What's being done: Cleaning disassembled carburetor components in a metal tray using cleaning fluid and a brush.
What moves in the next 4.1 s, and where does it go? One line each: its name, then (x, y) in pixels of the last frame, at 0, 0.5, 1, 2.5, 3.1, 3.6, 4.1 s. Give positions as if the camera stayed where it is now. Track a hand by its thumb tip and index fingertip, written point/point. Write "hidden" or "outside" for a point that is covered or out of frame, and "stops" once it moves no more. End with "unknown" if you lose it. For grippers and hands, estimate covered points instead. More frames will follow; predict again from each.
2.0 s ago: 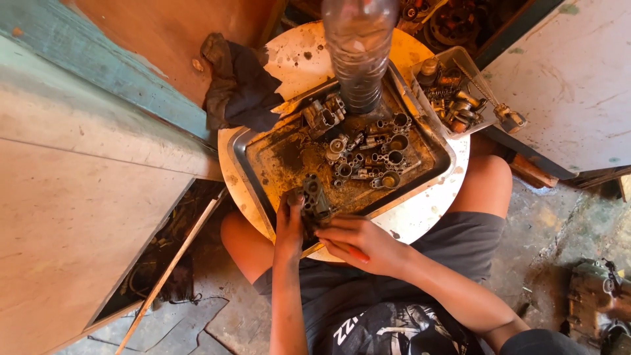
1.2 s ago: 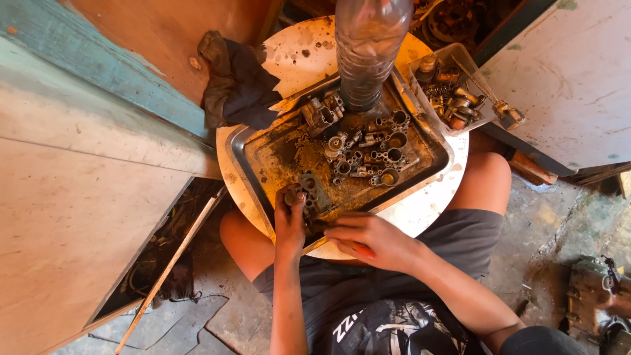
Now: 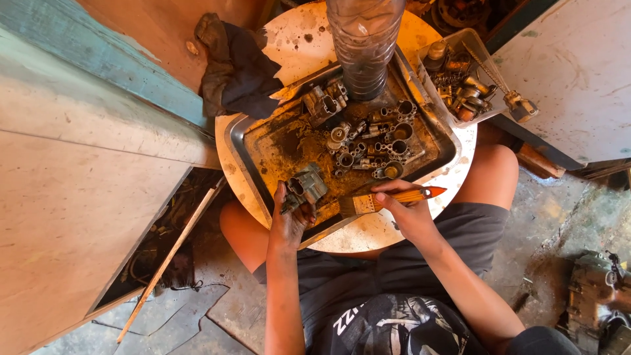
orange-handled paintbrush: (390, 198) (391, 198) (388, 198) (385, 210) (386, 214) (393, 204) (395, 200)
grey metal carburetor body: (305, 187) (306, 187) (308, 191) (319, 195) (320, 195) (313, 195) (299, 190)
left hand: (276, 187)/(302, 180) (303, 181)/(287, 170) (301, 189)/(290, 189) (304, 181)/(310, 188) (306, 180)/(311, 187) (292, 178)/(306, 182) (263, 181)/(293, 188)
right hand: (375, 195)/(375, 191) (374, 198)/(374, 192) (371, 197)/(370, 189) (365, 207)/(362, 201) (362, 212)/(359, 208) (379, 203)/(376, 199) (379, 198)/(378, 194)

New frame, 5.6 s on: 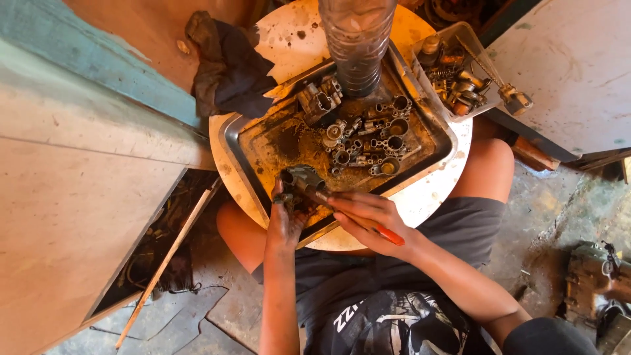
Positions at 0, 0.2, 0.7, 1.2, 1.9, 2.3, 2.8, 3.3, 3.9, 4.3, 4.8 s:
orange-handled paintbrush: (359, 217) (356, 228) (412, 189) (391, 192) (363, 205) (391, 201) (437, 191) (458, 186) (449, 164) (442, 164) (408, 223)
grey metal carburetor body: (299, 187) (297, 186) (301, 184) (301, 189) (313, 192) (313, 193) (319, 190) (352, 184) (362, 171) (360, 176) (360, 176)
grey metal carburetor body: (319, 99) (319, 99) (319, 99) (319, 99) (319, 99) (319, 99) (319, 99) (319, 99) (319, 99) (324, 98) (287, 141)
left hand: (275, 176)/(302, 174) (266, 177)/(302, 177) (277, 172)/(304, 192) (283, 208)/(325, 197) (311, 210)/(317, 167) (310, 216)/(321, 176) (335, 194)/(318, 175) (368, 184)/(348, 174) (378, 173)/(349, 159) (345, 111)/(316, 77) (299, 143)/(280, 130)
right hand: (338, 212)/(327, 202) (339, 224)/(328, 215) (399, 182)/(395, 173) (367, 188)/(367, 172) (340, 207)/(336, 203) (368, 201)/(365, 192) (420, 184)/(415, 176) (450, 177)/(446, 170) (448, 159)/(441, 150) (442, 160)/(436, 151) (394, 221)/(379, 212)

